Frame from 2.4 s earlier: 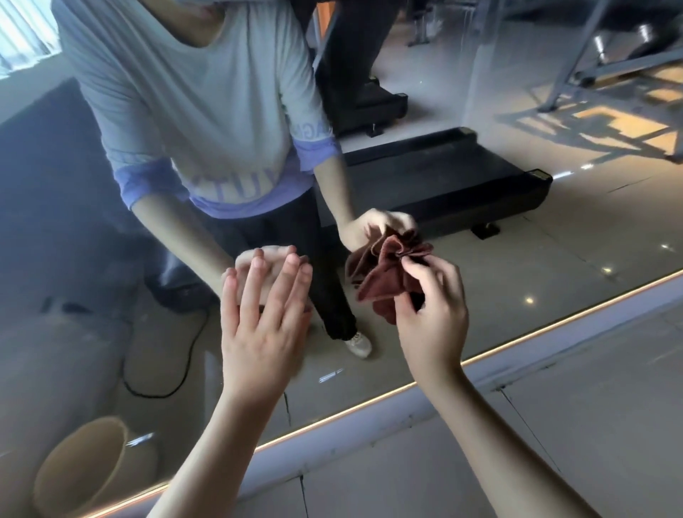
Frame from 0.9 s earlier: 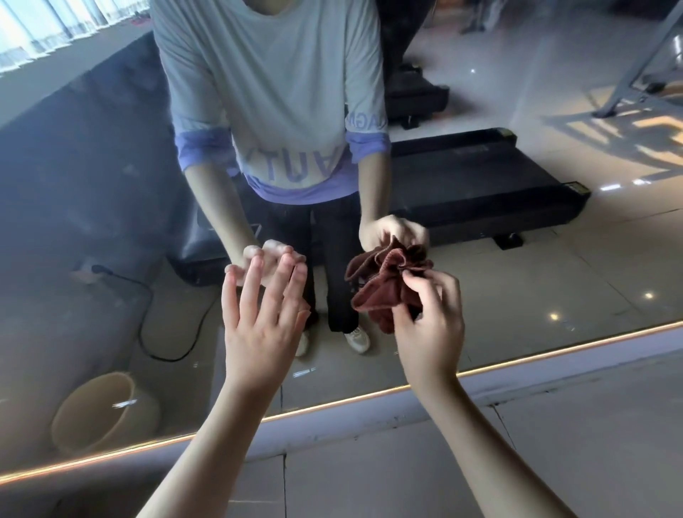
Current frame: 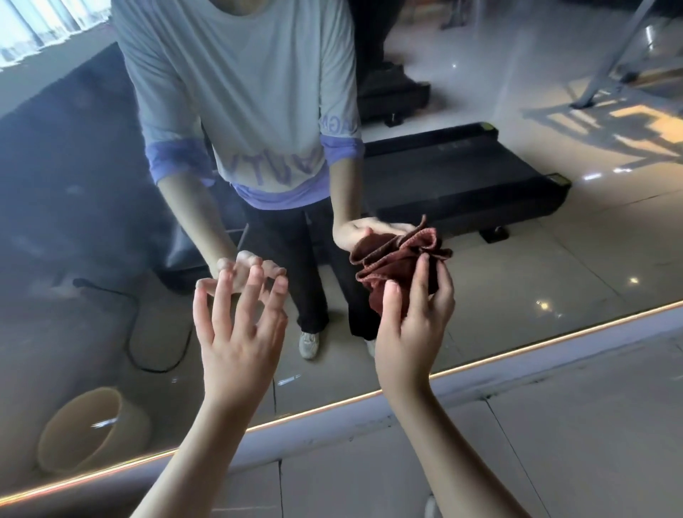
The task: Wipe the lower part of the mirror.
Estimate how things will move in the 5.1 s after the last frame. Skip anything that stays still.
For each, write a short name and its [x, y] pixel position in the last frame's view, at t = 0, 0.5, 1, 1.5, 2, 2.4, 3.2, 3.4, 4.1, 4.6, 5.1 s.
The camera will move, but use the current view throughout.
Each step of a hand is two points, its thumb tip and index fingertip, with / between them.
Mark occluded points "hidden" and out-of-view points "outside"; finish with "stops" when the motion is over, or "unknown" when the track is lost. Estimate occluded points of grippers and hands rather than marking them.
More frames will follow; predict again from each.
dark reddish-brown cloth: [401, 272] [383, 289] [436, 275] [444, 277] [433, 280] [450, 277] [510, 262] [529, 251] [578, 242] [567, 242] [581, 241]
left hand: [266, 299]/[270, 275] [291, 303]/[269, 272] [324, 289]/[319, 255] [322, 288]/[319, 254] [351, 285]/[356, 251] [377, 291]/[374, 255] [415, 278]/[424, 249] [416, 278]/[433, 246] [421, 275]/[437, 248] [461, 269]/[477, 236] [470, 266]/[489, 236]
right hand: [394, 276]/[421, 257] [393, 299]/[392, 278] [439, 285]/[450, 266] [446, 289]/[457, 271] [450, 290]/[449, 269] [469, 287]/[467, 266] [528, 264]/[531, 243] [544, 261]/[549, 236] [587, 248]/[604, 234] [557, 251]/[589, 231] [597, 252]/[595, 234]

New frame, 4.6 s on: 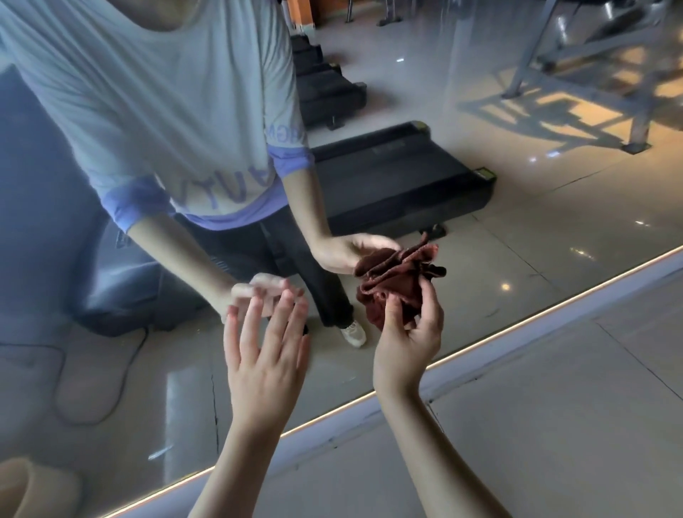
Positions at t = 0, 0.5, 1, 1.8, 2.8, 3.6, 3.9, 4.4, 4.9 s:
dark reddish-brown cloth: [400, 284] [414, 282] [437, 285] [477, 267] [500, 265] [527, 265] [527, 268] [544, 268] [540, 273]
left hand: [298, 324]/[293, 296] [314, 316]/[313, 290] [329, 316]/[337, 284] [377, 302]/[402, 277] [431, 270]/[456, 241] [470, 280]/[483, 262] [471, 284]/[484, 264] [475, 291]/[485, 275] [478, 290]/[487, 276]
right hand: [394, 294]/[417, 273] [422, 296]/[432, 270] [422, 289]/[451, 274] [476, 276]/[498, 254] [501, 271]/[516, 261] [528, 274]/[541, 259] [526, 277]/[541, 263] [540, 273]/[558, 261] [533, 278]/[551, 270]

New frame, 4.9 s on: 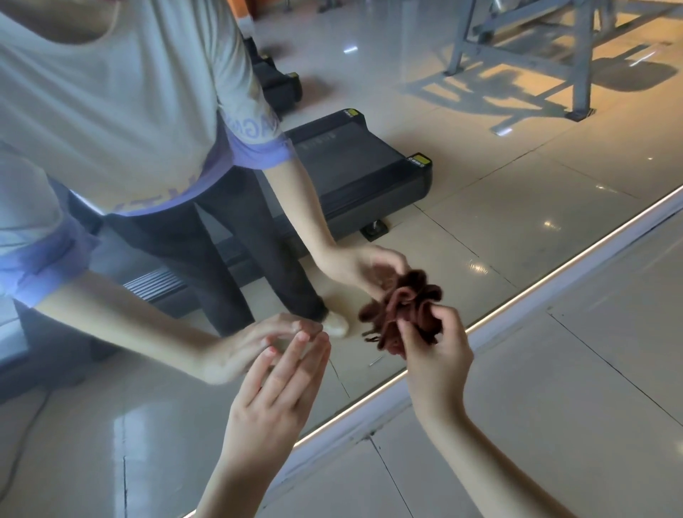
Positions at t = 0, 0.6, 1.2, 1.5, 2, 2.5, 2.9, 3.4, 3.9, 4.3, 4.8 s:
dark reddish-brown cloth: [408, 314] [437, 302] [409, 317] [402, 308] [483, 255] [469, 260] [481, 245] [525, 216] [510, 231] [521, 228] [523, 230]
left hand: [293, 367]/[316, 337] [296, 368]/[318, 334] [304, 367]/[322, 329] [326, 336]/[346, 300] [343, 329]/[366, 288] [370, 310]/[396, 272] [386, 301]/[410, 262] [396, 294]/[414, 255] [395, 294]/[418, 252] [407, 290]/[431, 247] [434, 272]/[463, 233]
right hand: [403, 319]/[417, 311] [433, 303]/[450, 301] [405, 314]/[426, 306] [402, 313]/[420, 293] [480, 257]/[503, 251] [471, 265]/[484, 255] [486, 241]/[503, 229] [529, 209]/[546, 207] [493, 239]/[521, 217] [512, 241]/[535, 222] [522, 244]/[537, 220]

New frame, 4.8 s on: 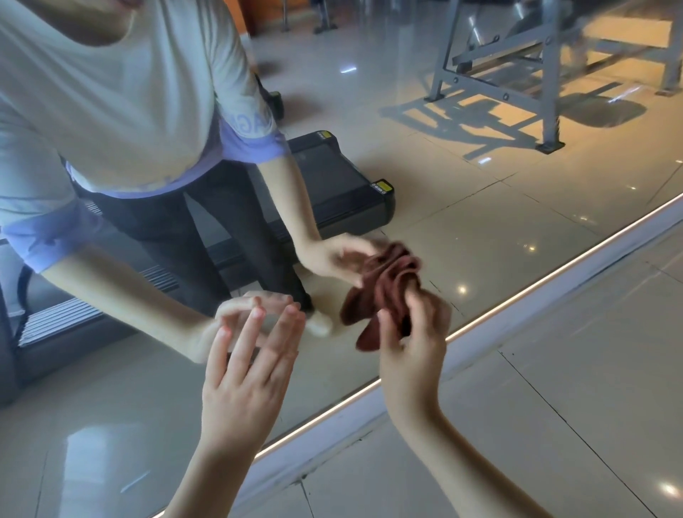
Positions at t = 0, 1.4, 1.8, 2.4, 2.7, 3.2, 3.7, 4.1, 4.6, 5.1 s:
dark reddish-brown cloth: [388, 295] [492, 238] [496, 242] [497, 237] [494, 244] [541, 215] [529, 231] [546, 218] [564, 205] [581, 200]
left hand: [278, 342]/[290, 307] [354, 299]/[376, 270] [380, 289]/[400, 264] [396, 281]/[415, 252] [421, 273]/[437, 251] [439, 262]/[453, 242] [461, 248]/[476, 226] [480, 237]/[504, 212] [492, 236]/[514, 211] [498, 232]/[513, 211]
right hand: [388, 311]/[403, 285] [486, 245]/[505, 233] [489, 251]/[508, 235] [496, 245]/[514, 228] [492, 252]/[509, 236] [535, 219]/[550, 208] [527, 236]/[543, 225] [545, 225]/[562, 208] [560, 212]/[579, 195] [576, 201]/[592, 194]

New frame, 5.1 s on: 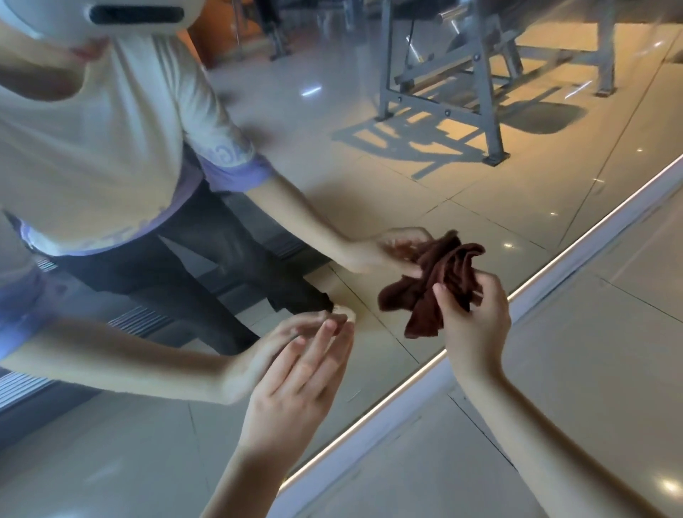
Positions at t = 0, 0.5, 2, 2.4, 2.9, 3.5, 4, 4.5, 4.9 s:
dark reddish-brown cloth: [443, 284] [451, 286] [495, 255] [513, 238] [538, 215] [537, 230] [566, 197] [595, 166] [601, 166]
left hand: [317, 359]/[339, 325] [357, 333]/[377, 300] [431, 278]/[448, 251] [449, 264]/[469, 233] [472, 260]/[489, 231] [484, 256]/[491, 233] [516, 231]/[525, 202] [522, 220]/[536, 193] [534, 207]/[543, 184]
right hand: [438, 285]/[454, 275] [444, 286]/[462, 277] [493, 259]/[505, 245] [512, 239]/[528, 227] [537, 221]/[552, 208] [538, 229]/[547, 220] [565, 199]/[579, 188] [591, 169]/[603, 160] [595, 167]/[606, 158]

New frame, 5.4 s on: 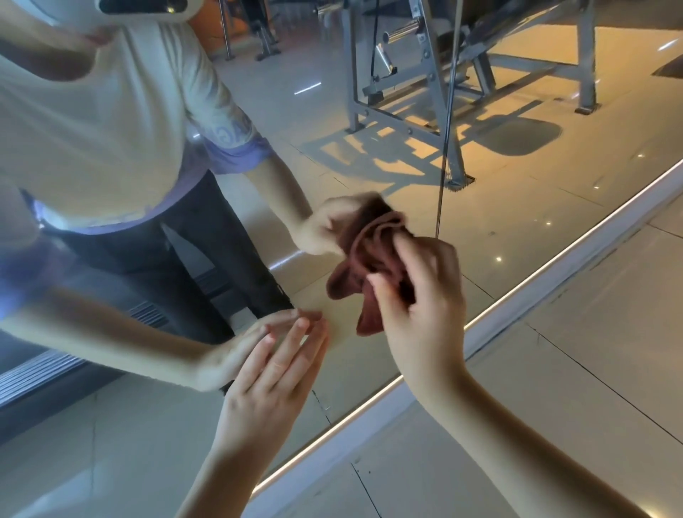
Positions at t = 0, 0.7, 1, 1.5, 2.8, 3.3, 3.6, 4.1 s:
dark reddish-brown cloth: [379, 264] [419, 290] [435, 287] [423, 298] [454, 276] [462, 275] [466, 272] [507, 236]
left hand: [289, 360]/[315, 323] [316, 341]/[339, 305] [332, 338]/[356, 307] [344, 330]/[366, 303] [359, 324]/[382, 294] [406, 295]/[423, 262] [408, 293]/[429, 265] [423, 279]/[442, 251]
right hand: [381, 266]/[392, 232] [416, 294]/[427, 276] [429, 292]/[441, 279] [424, 309]/[434, 286] [447, 287]/[460, 265] [461, 284]/[469, 258] [470, 279]/[477, 262] [504, 244]/[517, 220]

